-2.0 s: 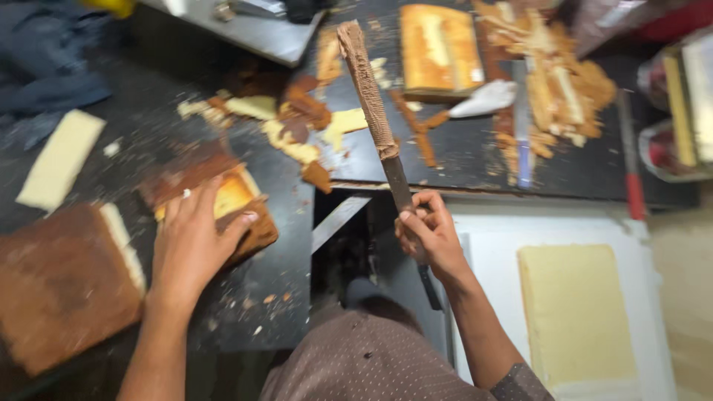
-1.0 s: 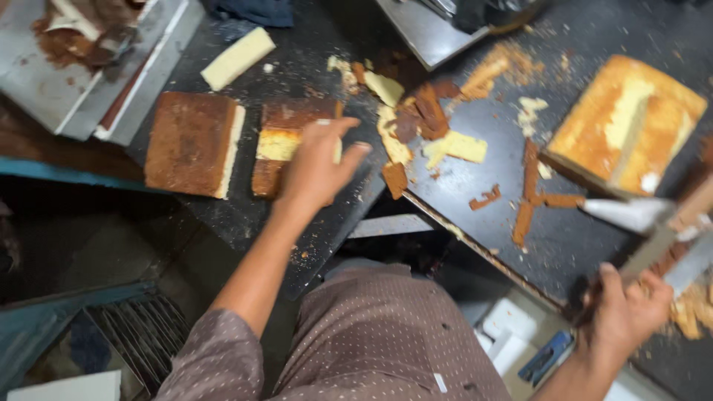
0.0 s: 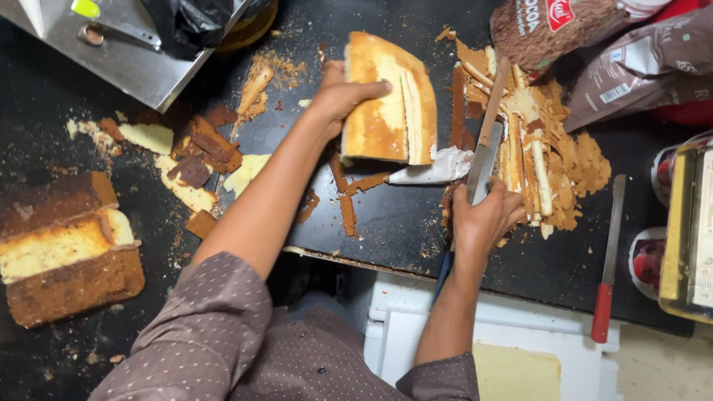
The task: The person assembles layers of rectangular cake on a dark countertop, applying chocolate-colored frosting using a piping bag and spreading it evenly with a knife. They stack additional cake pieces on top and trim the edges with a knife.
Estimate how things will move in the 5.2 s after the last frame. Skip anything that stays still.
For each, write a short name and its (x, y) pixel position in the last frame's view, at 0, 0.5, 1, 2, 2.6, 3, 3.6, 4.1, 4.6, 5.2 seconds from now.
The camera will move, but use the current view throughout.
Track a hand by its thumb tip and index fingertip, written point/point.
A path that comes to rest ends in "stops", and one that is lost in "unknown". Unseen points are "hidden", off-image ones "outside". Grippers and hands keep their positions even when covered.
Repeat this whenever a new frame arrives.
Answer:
long serrated knife with dark blue handle: (475, 184) (472, 186) (472, 186) (472, 186) (472, 186) (472, 186) (472, 186) (481, 168) (395, 203) (468, 173)
golden square sponge cake slab: (388, 100) (248, 174) (254, 158) stops
square chocolate cake layer: hidden (397, 112) (397, 112) (397, 112) (397, 112) (401, 119) (392, 92) (407, 119) stops
white piping bag: (437, 168) (458, 177) (462, 110) (437, 62) (448, 115) (449, 134) (583, 121) stops
left hand: (389, 88)/(359, 65) (260, 153)/(208, 118) (406, 141)/(393, 76) (365, 91)/(354, 74) (371, 88)/(364, 94) (383, 69)/(390, 103) (355, 2)/(389, 53) (346, 60)/(333, 58) (339, 102)/(338, 108) (351, 109)/(345, 113)
right hand: (462, 187)/(489, 181) (452, 170)/(504, 158) (504, 94)/(516, 74) (478, 10)/(469, 37) (487, 57)/(473, 89) (504, 109)/(491, 126) (484, 165)/(492, 179) (472, 198)/(491, 169) (396, 220)/(404, 209) (466, 185)/(469, 179)

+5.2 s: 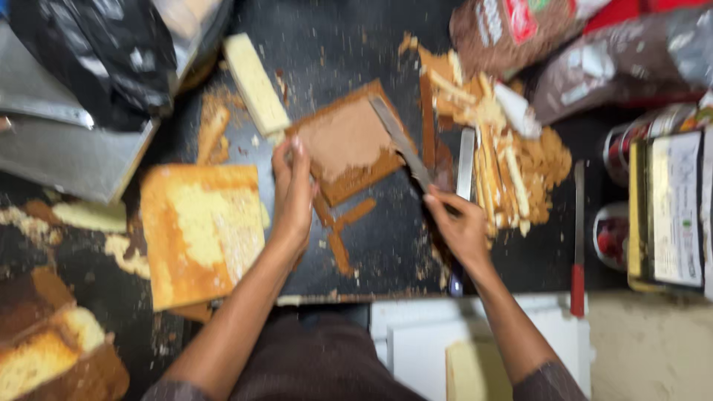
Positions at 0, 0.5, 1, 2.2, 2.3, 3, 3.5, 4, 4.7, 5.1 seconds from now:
long serrated knife with dark blue handle: (430, 189) (401, 246) (387, 259) (429, 178) (430, 177) (470, 186) (405, 264) (438, 231) (417, 217) (434, 191)
left hand: (294, 151)/(288, 145) (280, 167)/(286, 147) (284, 171)/(294, 156) (309, 154)/(284, 124) (322, 159)/(291, 123) (326, 204)/(297, 166) (321, 206)/(293, 159) (293, 216)/(269, 159) (288, 182)/(267, 144) (302, 174)/(275, 143)
right hand: (429, 197)/(430, 188) (400, 241)/(400, 236) (391, 263)/(388, 256) (422, 183)/(424, 173) (427, 188)/(428, 178) (461, 188)/(457, 184) (406, 265)/(406, 255) (440, 234)/(441, 228) (419, 219)/(420, 207) (430, 196)/(436, 182)

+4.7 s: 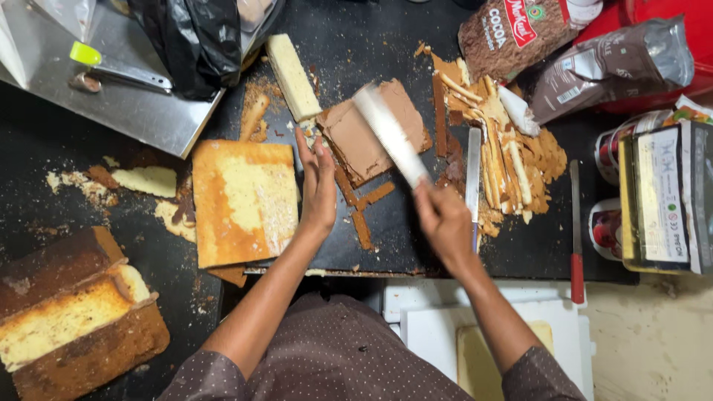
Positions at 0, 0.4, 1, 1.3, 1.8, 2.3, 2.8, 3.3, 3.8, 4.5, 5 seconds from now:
long serrated knife with dark blue handle: (421, 185) (433, 168) (394, 186) (417, 197) (428, 204) (387, 250) (395, 253) (438, 239) (434, 218) (422, 264) (444, 213)
golden square sponge cake slab: (246, 202) (246, 202) (246, 202) (246, 202) (246, 202) (246, 202) (246, 202) (225, 199) (239, 223) (241, 215) (244, 214)
left hand: (318, 147)/(292, 123) (329, 142)/(299, 124) (312, 148)/(301, 127) (315, 153)/(300, 129) (319, 153)/(303, 132) (308, 153)/(290, 126) (246, 195)/(222, 160) (220, 200)/(173, 177) (239, 211)/(200, 189) (242, 204)/(204, 176) (245, 204)/(208, 174)
right hand: (421, 192)/(421, 185) (428, 177)/(433, 166) (395, 195)/(394, 188) (403, 194)/(408, 186) (420, 206)/(425, 196) (376, 252)/(378, 242) (390, 256)/(394, 240) (435, 226)/(450, 216) (432, 230)/(440, 214) (418, 274)/(418, 259) (440, 219)/(447, 205)

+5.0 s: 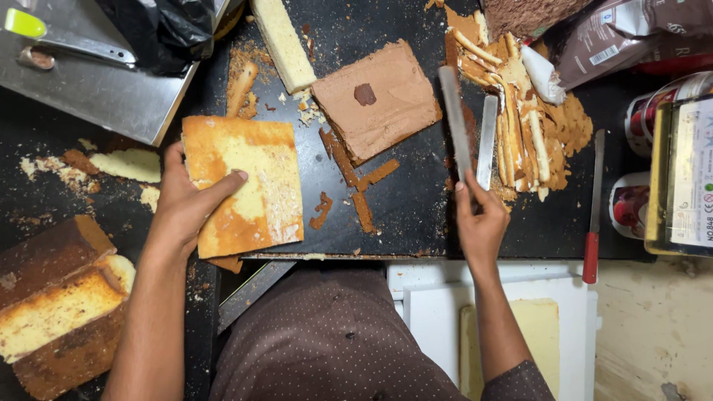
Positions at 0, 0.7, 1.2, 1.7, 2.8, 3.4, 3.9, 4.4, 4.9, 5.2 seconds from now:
long serrated knife with dark blue handle: (466, 184) (473, 135) stops
golden square sponge cake slab: (244, 184) (263, 168) (241, 168) (269, 116) (397, 72) (394, 58) stops
small dark brown cake scrap: (364, 95) (348, 67) hidden hidden hidden hidden hidden hidden hidden hidden
left hand: (242, 175)/(201, 140) (248, 193)/(239, 139) (227, 199)/(217, 135) (253, 133)/(260, 35) (391, 53)/(380, 4) (365, 108)/(356, 91) (408, 114)/(386, 82) (345, 99)/(335, 86) (328, 129)/(318, 108) (374, 99)/(351, 80)
right hand: (461, 189)/(471, 173) (340, 89)/(353, 81) (350, 78)/(349, 75) (396, 76)/(368, 70) (437, 56)/(448, 29) outside (392, 70)/(382, 50) (360, 84)/(351, 60) (392, 49)/(377, 41) (478, 131)/(495, 120)

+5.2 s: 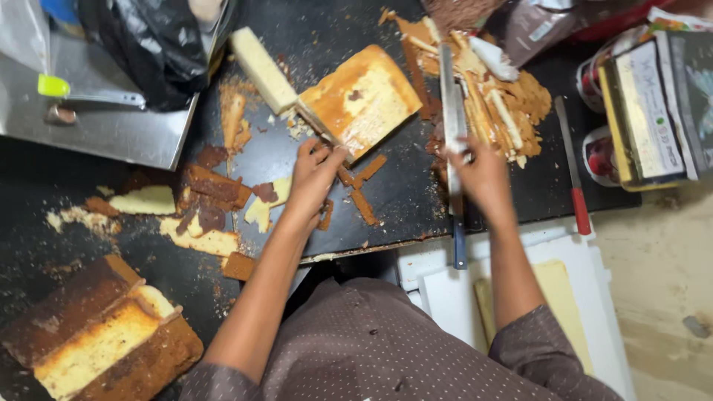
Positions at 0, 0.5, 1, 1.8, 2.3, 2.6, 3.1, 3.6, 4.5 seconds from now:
long serrated knife with dark blue handle: (453, 156) (453, 156) (442, 149) outside (660, 46) (593, 163) (481, 252) (504, 241) (490, 236)
golden square sponge cake slab: (360, 101) (363, 89) (355, 77) stops
left hand: (342, 147)/(316, 134) (351, 107)/(304, 79) (391, 140)/(370, 89) (387, 130)/(374, 81) (389, 123)/(372, 82) (386, 131)/(371, 85) (387, 145)/(371, 105) (385, 209)/(374, 176) (418, 291)/(397, 305)
right hand: (447, 155)/(460, 142) (449, 169)/(461, 157) (435, 161)/(435, 153) outside (701, 3)/outside (582, 172)/(608, 151) (470, 244)/(501, 232) (496, 242)/(511, 225) (542, 207)/(525, 197)

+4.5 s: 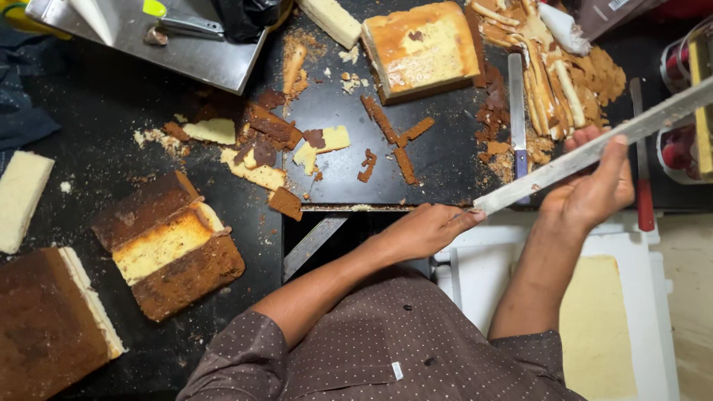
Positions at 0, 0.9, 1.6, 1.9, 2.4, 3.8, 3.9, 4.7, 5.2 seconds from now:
long serrated knife with dark blue handle: (563, 167) (460, 117) (86, 220) (121, 156) (99, 117) (332, 115) stops
white piping bag: (564, 29) (564, 29) (564, 29) (564, 29) (564, 29) hidden hidden (23, 259) (33, 238)
left hand: (480, 217)/(455, 238) (367, 218)/(360, 251) (103, 333)/(165, 343) (107, 284)/(160, 305) (128, 290)/(162, 301) (230, 249)/(222, 229) (175, 275)/(159, 259) (58, 285)/(87, 242) (48, 265)/(87, 242)
right hand: (627, 140)/(606, 133) (596, 124)/(595, 107) (244, 212)/(248, 233) (202, 215)/(223, 172) (312, 96)/(329, 64) unknown

